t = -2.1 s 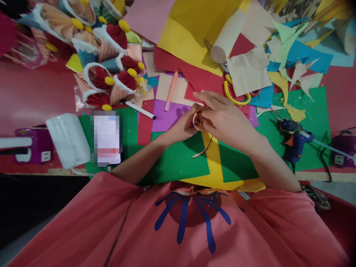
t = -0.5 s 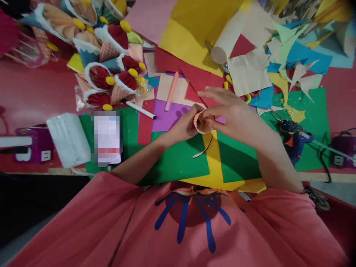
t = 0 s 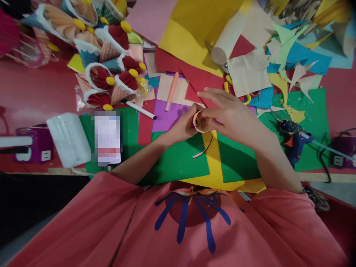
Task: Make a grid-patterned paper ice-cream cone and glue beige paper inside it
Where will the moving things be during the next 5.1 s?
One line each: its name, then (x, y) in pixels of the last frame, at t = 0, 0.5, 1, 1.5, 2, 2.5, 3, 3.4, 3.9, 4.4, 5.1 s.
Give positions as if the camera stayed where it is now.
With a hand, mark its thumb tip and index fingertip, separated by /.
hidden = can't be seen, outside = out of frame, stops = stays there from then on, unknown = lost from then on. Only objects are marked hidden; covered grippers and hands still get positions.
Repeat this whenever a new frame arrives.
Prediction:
left hand: (208, 126)/(202, 117) (206, 131)/(204, 120) (207, 128)/(204, 118) (208, 127)/(209, 108) (206, 126)/(204, 117) (204, 126)/(202, 119) (204, 125)/(202, 117) (207, 127)/(203, 117) (205, 124)/(200, 118) (205, 125)/(203, 115) (204, 123)/(203, 114)
right hand: (208, 116)/(197, 120) (204, 130)/(201, 132) (201, 124)/(199, 128) (200, 122)/(195, 126) (198, 124)/(196, 125) (201, 119)/(195, 117) (198, 117)/(194, 117) (202, 122)/(198, 124) (198, 117)/(194, 117) (199, 117)/(193, 118) (198, 113)/(192, 115)

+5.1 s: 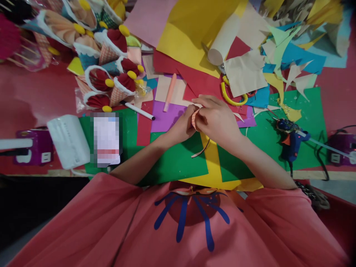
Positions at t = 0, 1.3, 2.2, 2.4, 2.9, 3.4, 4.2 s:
grid-patterned paper cone: (195, 120) (193, 113) (192, 114) (191, 114) (191, 114) (194, 117) (196, 116)
left hand: (202, 123)/(201, 115) (201, 120)/(196, 106) (199, 120)/(197, 107) (199, 120)/(198, 108) (198, 119)/(197, 108) (204, 124)/(197, 112) (202, 120)/(198, 111)
right hand: (195, 113)/(189, 116) (202, 117)/(191, 112) (197, 117)/(189, 116) (196, 117)/(188, 117) (195, 118)/(188, 118) (196, 119)/(190, 121) (229, 86)/(237, 77)

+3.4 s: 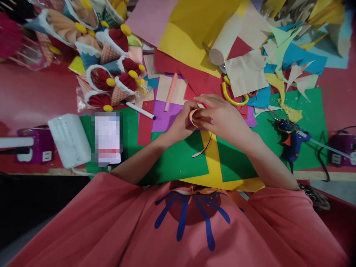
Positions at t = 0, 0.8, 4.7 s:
beige paper sheet: (246, 73) (244, 67) (204, 122)
right hand: (197, 118)/(191, 121) (230, 86)/(238, 77) (208, 107)/(212, 135)

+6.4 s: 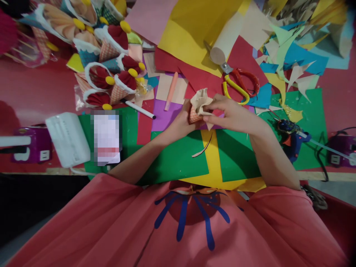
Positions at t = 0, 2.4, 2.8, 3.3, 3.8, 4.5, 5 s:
grid-patterned paper cone: (194, 116) hidden hidden hidden (192, 117) (189, 110) (190, 112)
beige paper sheet: (201, 104) (189, 101) (189, 99) (192, 101) (191, 103) (187, 97) (188, 97)
right hand: (200, 118)/(199, 120) (196, 117)/(191, 118) (202, 119)/(189, 115) (201, 108)/(194, 110) (196, 108)/(195, 112) (186, 125)/(188, 111) (185, 126)/(186, 110)

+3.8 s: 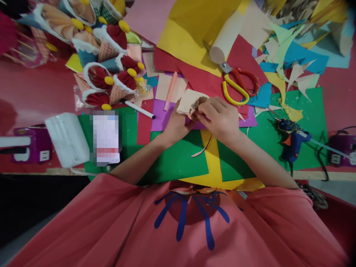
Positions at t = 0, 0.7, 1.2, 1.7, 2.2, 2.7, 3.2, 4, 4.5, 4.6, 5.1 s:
grid-patterned paper cone: (192, 116) (188, 110) (189, 112) (189, 109) (188, 106) (188, 108) (191, 111) (195, 116) (195, 117) (193, 114) (189, 106)
beige paper sheet: (191, 102) (186, 97) (187, 97) (186, 96) (188, 93) (194, 100) (197, 105) (199, 113) (197, 117) (195, 113) (190, 104)
left hand: (196, 116)/(195, 105) (193, 110)/(189, 101) (195, 111)/(193, 106) unknown
right hand: (195, 108)/(195, 112) (186, 124)/(187, 111) (184, 126)/(185, 110) (191, 125)/(179, 114) (187, 123)/(184, 102) (192, 118)/(189, 115) (201, 109)/(202, 115) (199, 110)/(199, 105) (199, 109)/(196, 115) (198, 111)/(194, 112) (192, 123)/(180, 114)

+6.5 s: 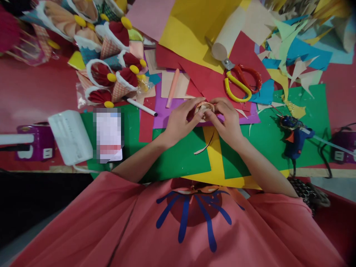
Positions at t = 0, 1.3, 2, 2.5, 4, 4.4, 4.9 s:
grid-patterned paper cone: (204, 112) (203, 119) (202, 118) (204, 117) (205, 114) (199, 118) (199, 122)
beige paper sheet: (204, 111) hidden (202, 116) (203, 117) (204, 114) (201, 118) hidden
left hand: (204, 112)/(205, 100) (200, 115)/(209, 111) (201, 116)/(208, 104) (207, 120)/(209, 103) (204, 122)/(207, 108) (210, 122)/(202, 113) (209, 124)/(202, 117)
right hand: (207, 110)/(208, 114) (197, 118)/(196, 116) (203, 114)/(202, 112) (208, 115)/(205, 113) (210, 113)/(211, 105) (206, 120)/(201, 114) (202, 126)/(199, 115)

